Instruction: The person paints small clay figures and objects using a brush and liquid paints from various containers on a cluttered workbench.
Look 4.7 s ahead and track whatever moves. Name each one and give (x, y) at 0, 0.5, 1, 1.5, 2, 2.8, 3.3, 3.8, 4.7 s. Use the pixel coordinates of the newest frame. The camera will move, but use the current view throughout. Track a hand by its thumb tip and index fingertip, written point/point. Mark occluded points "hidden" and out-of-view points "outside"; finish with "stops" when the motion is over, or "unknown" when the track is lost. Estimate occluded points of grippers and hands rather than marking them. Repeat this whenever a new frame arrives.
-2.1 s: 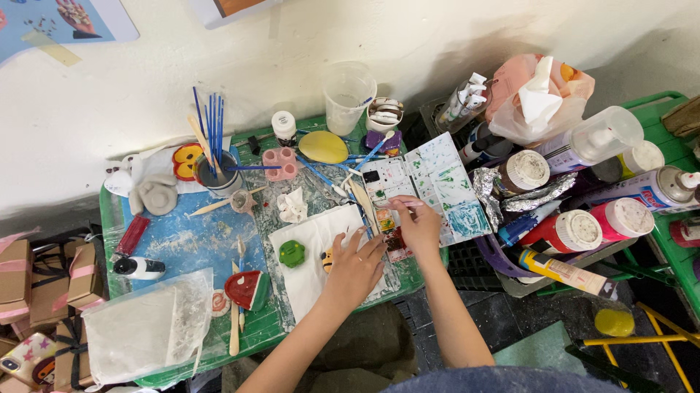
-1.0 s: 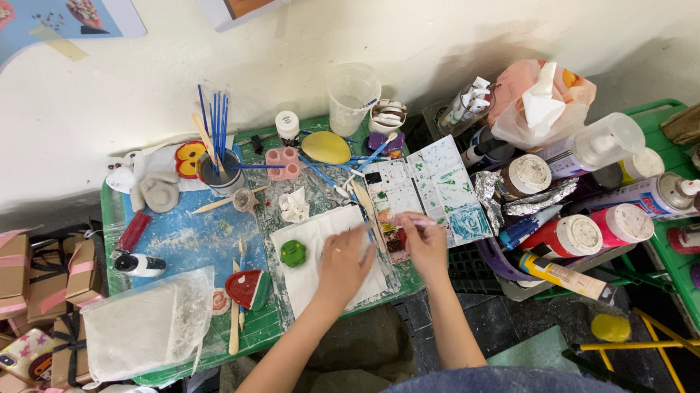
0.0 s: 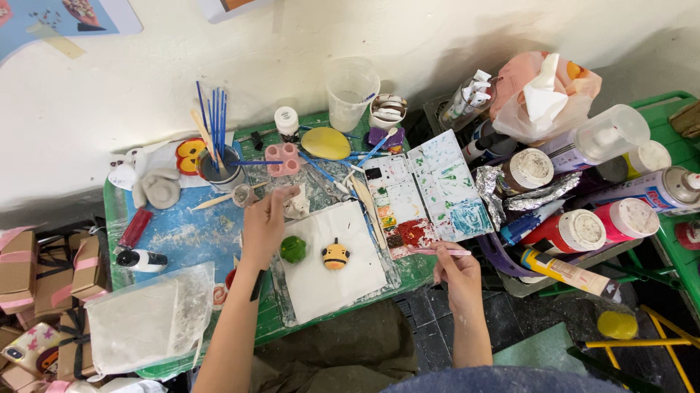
pink paintbrush: (443, 252) (444, 254) (445, 254) (447, 256) (447, 258) (446, 262) (417, 244) (423, 233) (419, 228)
left hand: (282, 192)/(294, 190) (295, 213)/(295, 192) (293, 211)/(298, 187) (278, 223)/(276, 204) (289, 223)/(297, 208) (286, 221)/(285, 201) (389, 289)/(389, 266) (398, 297)/(394, 264) (399, 300)/(389, 263)
right hand: (440, 250)/(432, 247) (440, 252)/(432, 249) (441, 252)/(433, 250) (443, 256)/(437, 250) (444, 258)/(438, 253) (434, 261)/(435, 250) (411, 247)/(408, 236) (418, 233)/(415, 222) (415, 226)/(411, 222)

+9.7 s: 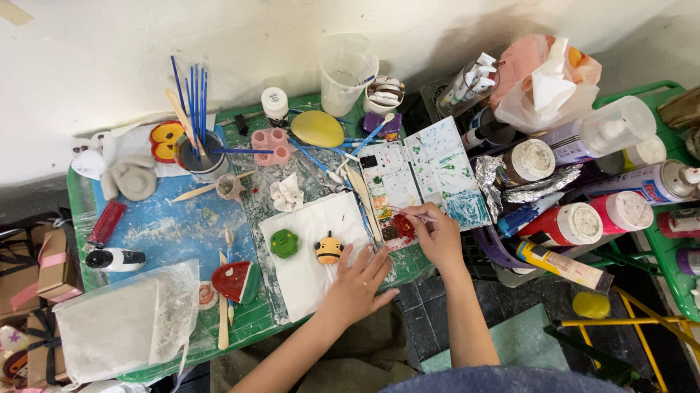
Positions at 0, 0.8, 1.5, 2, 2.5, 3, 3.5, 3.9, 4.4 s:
pink paintbrush: (416, 214) (416, 212) (417, 213) (414, 215) (411, 203) (396, 209) (347, 216) (345, 236) (344, 258)
crumpled white tissue: (287, 193) (287, 193) (287, 193) (287, 193) (287, 193) (287, 193) (287, 194) (308, 239) (314, 249)
left hand: (396, 291)/(386, 258) (397, 290)/(386, 260) (397, 291)/(387, 261) (397, 291)/(387, 261) (396, 291)/(387, 261) (349, 257)/(343, 236) (294, 208)/(279, 186) (315, 247)/(302, 220) (312, 246)/(297, 233)
right hand: (412, 215)/(409, 213) (413, 215)/(411, 213) (412, 213)/(411, 212) (406, 215)/(404, 216) (407, 204)/(406, 204) (391, 214)/(391, 212) (345, 218)/(348, 215) (343, 239)/(347, 237) (346, 262)/(345, 262)

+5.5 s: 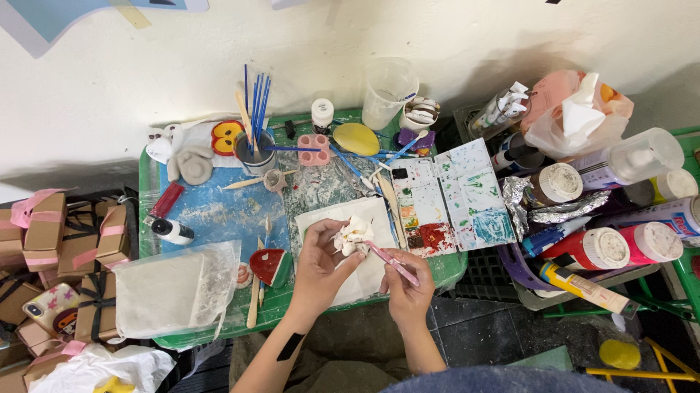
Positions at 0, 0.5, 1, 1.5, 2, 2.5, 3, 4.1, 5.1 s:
crumpled white tissue: (353, 236) (353, 237) (349, 237) (353, 230) (356, 240) (342, 238) (321, 225) (269, 241) outside
left hand: (359, 257)/(342, 224) (358, 256)/(347, 225) (354, 246)/(335, 229) (357, 249)/(341, 218) (362, 253)/(348, 223) (348, 245)/(329, 218) (319, 243)/(312, 216) (261, 253)/(258, 229) outside
right hand: (388, 267)/(397, 258) (390, 267)/(399, 260) (383, 269)/(385, 269) (407, 261)/(403, 254) (404, 262)/(392, 258) (394, 268)/(385, 263) (412, 269)/(402, 263) (311, 216)/(310, 194) outside

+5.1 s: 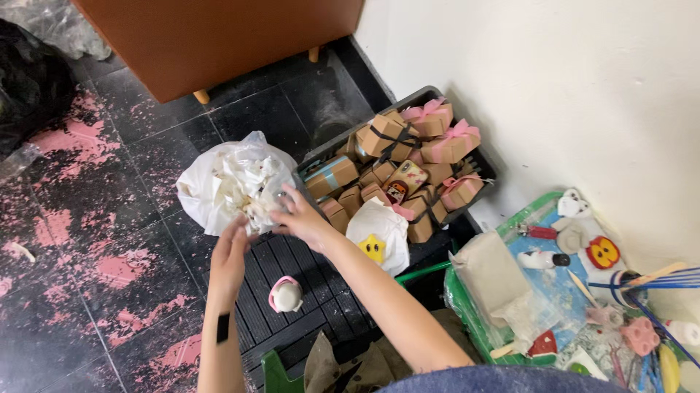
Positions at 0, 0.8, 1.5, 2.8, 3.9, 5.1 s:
yellow clay bee figure: (548, 362) (548, 362) hidden (561, 377) hidden hidden
left hand: (243, 234)/(247, 220) (177, 214)/(174, 212) (433, 253)/(441, 214) (505, 380)/(515, 367) outside outside
right hand: (275, 220)/(282, 193) (272, 227)/(262, 217) (578, 321)/(542, 275) (553, 387)/(582, 386) outside/(573, 388) outside

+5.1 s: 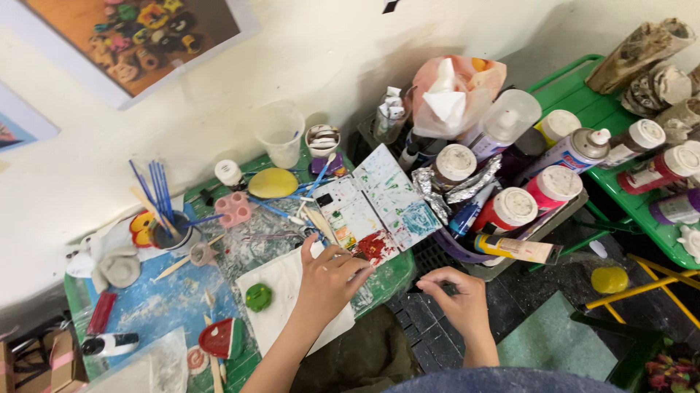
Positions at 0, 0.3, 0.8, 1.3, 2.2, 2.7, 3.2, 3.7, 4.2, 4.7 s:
red paint jar with white lid: (507, 211) (507, 211) (508, 208) (511, 209) (280, 296) (239, 331) (241, 336) (230, 333) (239, 353) (232, 347)
left hand: (370, 269)/(363, 270) (409, 262)/(411, 253) (470, 248)/(480, 229) (488, 230)/(485, 212) (288, 313)/(270, 276) (246, 350)/(216, 310) (240, 366)/(217, 314) (235, 365)/(212, 315) (227, 389)/(221, 325) (225, 378)/(214, 320)
right hand: (423, 282)/(424, 277) (492, 253)/(491, 242) (498, 217)/(529, 195) (498, 212)/(536, 189) (261, 307)/(269, 271) (234, 360)/(211, 306) (238, 366)/(225, 310) (230, 368)/(214, 304) (260, 354)/(214, 339) (241, 366)/(211, 329)

